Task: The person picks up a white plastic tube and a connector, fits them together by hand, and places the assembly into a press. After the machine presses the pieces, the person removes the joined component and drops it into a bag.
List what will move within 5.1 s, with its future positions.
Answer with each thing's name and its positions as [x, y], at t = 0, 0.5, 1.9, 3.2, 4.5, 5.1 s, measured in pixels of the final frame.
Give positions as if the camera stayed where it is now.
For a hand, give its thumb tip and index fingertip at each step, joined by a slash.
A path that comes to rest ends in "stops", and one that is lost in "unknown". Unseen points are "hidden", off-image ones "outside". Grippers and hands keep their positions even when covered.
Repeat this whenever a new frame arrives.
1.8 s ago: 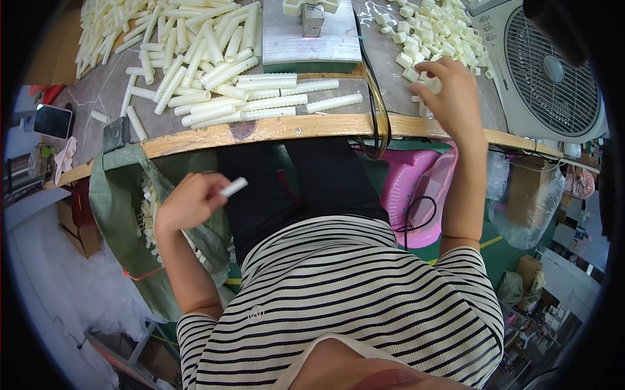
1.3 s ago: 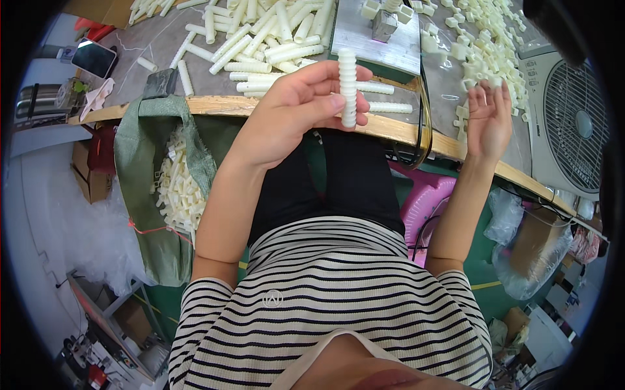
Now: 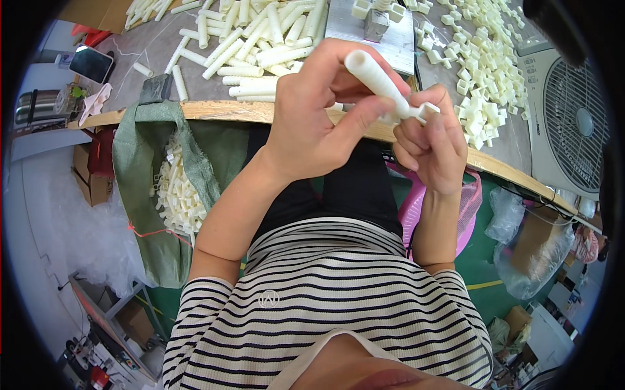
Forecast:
white tube with fitted connector: [379, 8] outside [305, 73] hidden [134, 176] hidden
white ribbed plastic tube: [378, 83] [499, 42] outside outside [151, 149] hidden
white plastic connector: [412, 114] [446, 39] [376, 10] [387, 7] [167, 172] hidden
white ribbed plastic tube: hidden hidden [348, 42] outside outside [388, 0]
white plastic connector: hidden hidden [450, 60] outside [376, 8] [379, 13]
left hand: [383, 97]/[379, 65] outside [347, 45]/[354, 38] outside [148, 170]/[145, 158] [281, 27]/[273, 20]
right hand: [432, 112]/[416, 99] [463, 57]/[453, 41] [440, 57]/[433, 42] outside [426, 11]/outside [454, 49]/[449, 37]

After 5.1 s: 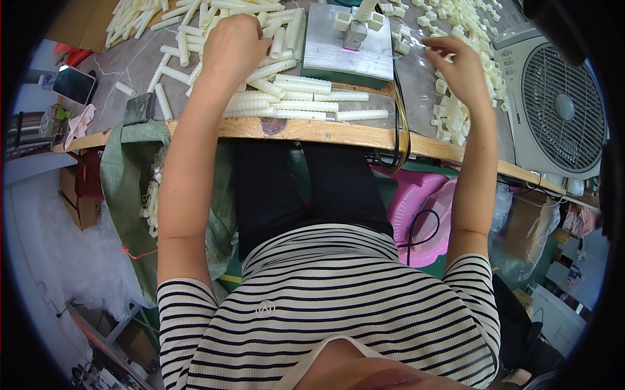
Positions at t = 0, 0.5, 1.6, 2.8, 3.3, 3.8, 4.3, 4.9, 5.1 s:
white ribbed plastic tube: [366, 9] [366, 9] hidden [257, 33] [289, 52] [307, 91] hidden hidden hidden
white plastic connector: [358, 21] [358, 21] hidden [262, 93] [315, 115] hidden hidden hidden hidden
white ribbed plastic tube: hidden [309, 50] [445, 79] [370, 4] [370, 4] [370, 4] outside hidden hidden
white plastic connector: hidden [414, 56] [415, 123] [360, 22] [360, 22] [360, 22] [371, 22] hidden hidden
white ribbed plastic tube: hidden hidden hidden [302, 14] [316, 35] [308, 61] [460, 17] outside outside
white plastic connector: hidden hidden hidden [437, 57] [402, 57] [395, 74] [418, 29] [357, 23] [362, 21]
left hand: [264, 40]/[256, 33] [302, 62]/[309, 52] [378, 78]/[385, 22] [303, 25]/[304, 13] [340, 44]/[335, 34] [359, 73]/[337, 51] outside [243, 13]/[240, 6] [237, 19]/[235, 15]
right hand: [434, 52]/[429, 40] [425, 50]/[427, 37] [429, 120]/[415, 102] [437, 61]/[445, 52] [399, 66]/[381, 58] [409, 78]/[383, 65] [432, 39]/[424, 25] [371, 26]/[370, 6] [429, 35]/[427, 21]

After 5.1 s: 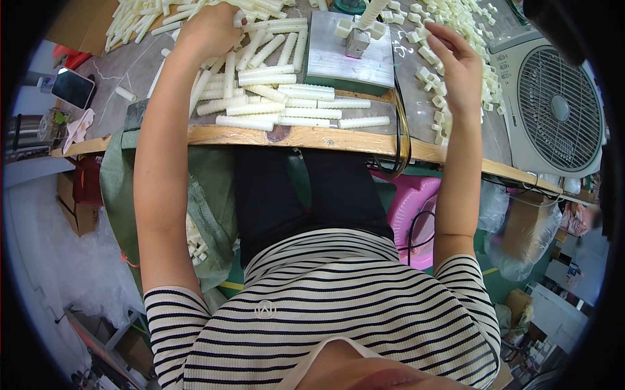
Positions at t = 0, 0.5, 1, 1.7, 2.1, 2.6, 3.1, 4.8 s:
white ribbed plastic tube: hidden hidden [252, 55] [318, 38] [184, 148] [140, 209] hidden hidden
white plastic connector: hidden hidden [265, 106] [319, 103] hidden hidden hidden hidden
white ribbed plastic tube: hidden hidden [269, 58] [322, 32] hidden hidden hidden hidden
white ribbed plastic tube: hidden [254, 13] [298, 38] [396, 50] [385, 5] [376, 6] hidden hidden
white plastic connector: hidden [442, 63] [364, 66] [387, 95] [367, 22] [359, 15] [372, 22] hidden
left hand: [237, 27]/[235, 22] [250, 23]/[251, 15] [303, 47]/[309, 22] [372, 59]/[373, 31] outside [150, 211]/[146, 201] [148, 170]/[130, 160] [257, 79]/[231, 51]
right hand: [425, 42]/[423, 28] [440, 67]/[442, 61] [354, 71]/[359, 61] [383, 96]/[374, 82] [372, 25]/[373, 11] [382, 16]/[380, 5] [407, 32]/[405, 18] unknown

